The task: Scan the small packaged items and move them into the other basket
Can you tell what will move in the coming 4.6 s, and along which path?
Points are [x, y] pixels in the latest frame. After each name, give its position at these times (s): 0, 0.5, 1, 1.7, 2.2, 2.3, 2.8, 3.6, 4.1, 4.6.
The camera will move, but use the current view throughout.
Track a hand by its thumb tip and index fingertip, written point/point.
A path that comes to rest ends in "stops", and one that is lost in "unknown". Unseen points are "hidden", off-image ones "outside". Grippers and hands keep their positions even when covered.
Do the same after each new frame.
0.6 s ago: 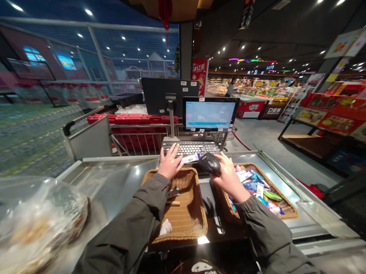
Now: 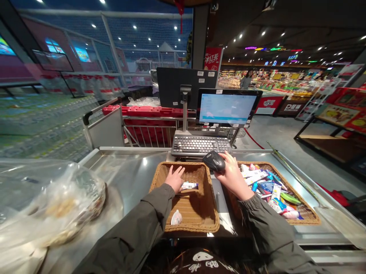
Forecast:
black handheld barcode scanner: [214, 161] [224, 158] [283, 156] [285, 160] [290, 162] [291, 163] [292, 163] [259, 157] [241, 154] [238, 155]
white sachet with blue ends: [189, 186] [186, 199] stops
white sachet with blue ends: hidden hidden hidden [260, 173] [261, 173] [261, 173] [264, 169] [233, 142] [222, 138] [219, 137]
left hand: [183, 189]/[182, 186] [184, 199]/[185, 191] [239, 183]/[237, 175] [256, 178]/[254, 178] [255, 178]/[254, 176] [256, 178]/[253, 177] [257, 172]/[256, 171] [226, 147]/[223, 148] [214, 142]/[212, 143] [210, 141]/[208, 142]
right hand: [218, 172]/[214, 161] [226, 168]/[224, 156] [277, 165]/[281, 151] [284, 170]/[286, 156] [288, 171]/[292, 159] [289, 171]/[293, 158] [291, 173]/[296, 159] [264, 168]/[259, 154] [247, 167]/[241, 154] [242, 167]/[237, 154]

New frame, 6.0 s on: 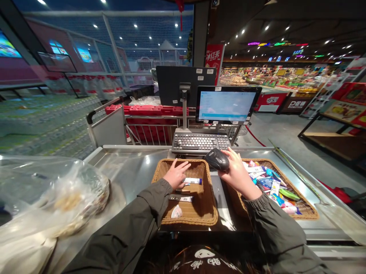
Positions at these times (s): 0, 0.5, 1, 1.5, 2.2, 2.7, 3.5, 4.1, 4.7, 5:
black handheld barcode scanner: [217, 160] [215, 160] [248, 157] [282, 152] [287, 151] [282, 148] [245, 148] [241, 149] [237, 150] [233, 150]
white sachet with blue ends: [192, 181] [188, 194] stops
white sachet with blue ends: hidden hidden hidden hidden [263, 164] [255, 142] [227, 134] [223, 133] [219, 132] [215, 134]
left hand: [185, 183]/[183, 182] [178, 199]/[180, 195] [209, 185]/[207, 178] [248, 173]/[247, 166] [248, 166]/[246, 166] [240, 146]/[240, 148] [215, 136]/[214, 139] [212, 134]/[211, 137] [208, 134]/[207, 137] [203, 138]/[203, 140]
right hand: [222, 171]/[217, 159] [220, 171]/[215, 158] [249, 167]/[248, 154] [282, 163]/[283, 149] [286, 161]/[287, 148] [280, 158]/[283, 144] [249, 159]/[246, 146] unknown

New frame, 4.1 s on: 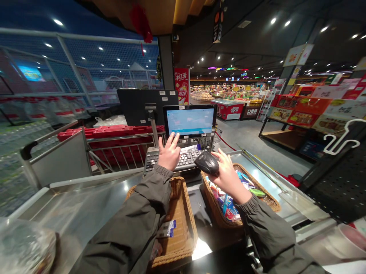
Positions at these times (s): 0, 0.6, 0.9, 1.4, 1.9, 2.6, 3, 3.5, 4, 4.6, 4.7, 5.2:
black handheld barcode scanner: [208, 162] [204, 164] [202, 165] [190, 172] [184, 175] [191, 175] [227, 162] [246, 159] [245, 158] [235, 158] [232, 159] [215, 159]
white sachet with blue ends: [189, 150] [186, 150] [182, 152] [168, 171] [165, 200] [167, 211] stops
white sachet with blue ends: hidden hidden hidden hidden hidden hidden hidden hidden [230, 174] [216, 158] [213, 155] [202, 146]
left hand: [180, 152]/[180, 155] [177, 152]/[177, 155] [173, 157]/[173, 159] [160, 177]/[159, 178] [157, 202]/[158, 204] [167, 214]/[166, 209] [209, 189]/[207, 180] [231, 182]/[226, 180] [227, 180]/[226, 178] [209, 161]/[209, 161] [205, 158]/[206, 157] [190, 151]/[190, 148]

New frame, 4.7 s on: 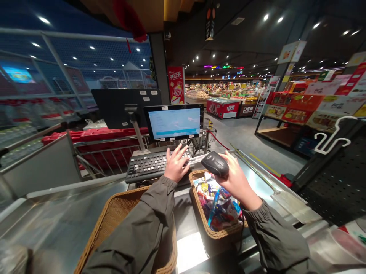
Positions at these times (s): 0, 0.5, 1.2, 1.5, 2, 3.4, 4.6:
black handheld barcode scanner: [215, 164] [196, 166] [186, 169] [182, 171] [167, 178] [176, 179] [216, 168]
white sachet with blue ends: [196, 160] [182, 151] [173, 151] [167, 155] [144, 177] [140, 222] [140, 222]
left hand: [188, 163]/[189, 162] [171, 157]/[171, 154] [163, 158]/[164, 154] [156, 163]/[157, 159] [134, 185]/[135, 182] [148, 209]/[147, 204] [196, 182]/[197, 187]
right hand: [217, 176]/[214, 161] [201, 178]/[196, 164] [191, 181]/[185, 166] [188, 183]/[183, 170] [173, 190]/[167, 176] [180, 191]/[175, 176] [218, 179]/[216, 165]

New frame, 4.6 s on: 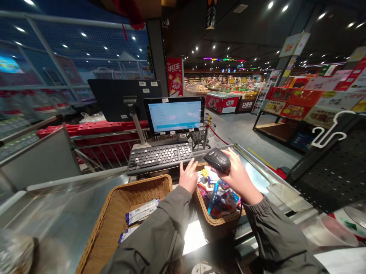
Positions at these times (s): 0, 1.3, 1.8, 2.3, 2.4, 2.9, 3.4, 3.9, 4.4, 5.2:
black handheld barcode scanner: [217, 160] [180, 163] [174, 166] [169, 168] [168, 169] [167, 170] [164, 173] [163, 173] [186, 165] [238, 154]
small yellow wrapped candy: [204, 173] [162, 148] [157, 148] [153, 151] [153, 151] [149, 160] [148, 178] [154, 198] [154, 201] [154, 204]
left hand: [197, 174]/[197, 178] [149, 155]/[150, 159] [144, 157]/[145, 160] [140, 159]/[140, 163] [139, 160]/[140, 164] [136, 167]/[136, 172] [137, 183]/[136, 189] [144, 197]/[144, 203] [159, 199]/[159, 198] [227, 187]/[223, 177]
right hand: [219, 171]/[217, 157] [185, 175]/[179, 161] [180, 178]/[173, 163] [174, 180]/[168, 165] [174, 180]/[167, 165] [172, 182]/[166, 167] [169, 184]/[164, 171] [168, 184]/[163, 172] [188, 176]/[186, 161] [237, 165]/[238, 152]

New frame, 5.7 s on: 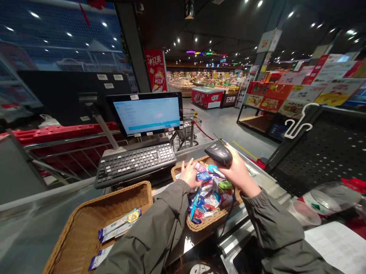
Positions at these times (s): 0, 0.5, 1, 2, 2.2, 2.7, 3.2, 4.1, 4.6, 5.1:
black handheld barcode scanner: [218, 153] [212, 156] [211, 156] [166, 166] [161, 169] [157, 175] [155, 177] [142, 185] [147, 185] [200, 158]
blue and red gum pack: [203, 177] [196, 177] [197, 175] [150, 154] [145, 155] [139, 157] [133, 168] [136, 217] [136, 231] hidden
left hand: [201, 183]/[198, 176] [190, 182]/[190, 176] [190, 176]/[190, 176] [139, 160]/[140, 157] [135, 162]/[136, 158] [129, 164]/[131, 160] [121, 175]/[122, 171] [127, 222]/[128, 219] [132, 238]/[130, 230] [183, 189]/[184, 186]
right hand: [218, 165]/[218, 149] [211, 166]/[211, 150] [211, 168]/[212, 151] [172, 178]/[166, 163] [169, 181]/[162, 166] [165, 188]/[157, 170] [162, 190]/[156, 175] [150, 196]/[143, 183] [155, 197]/[148, 184] [200, 170]/[198, 154]

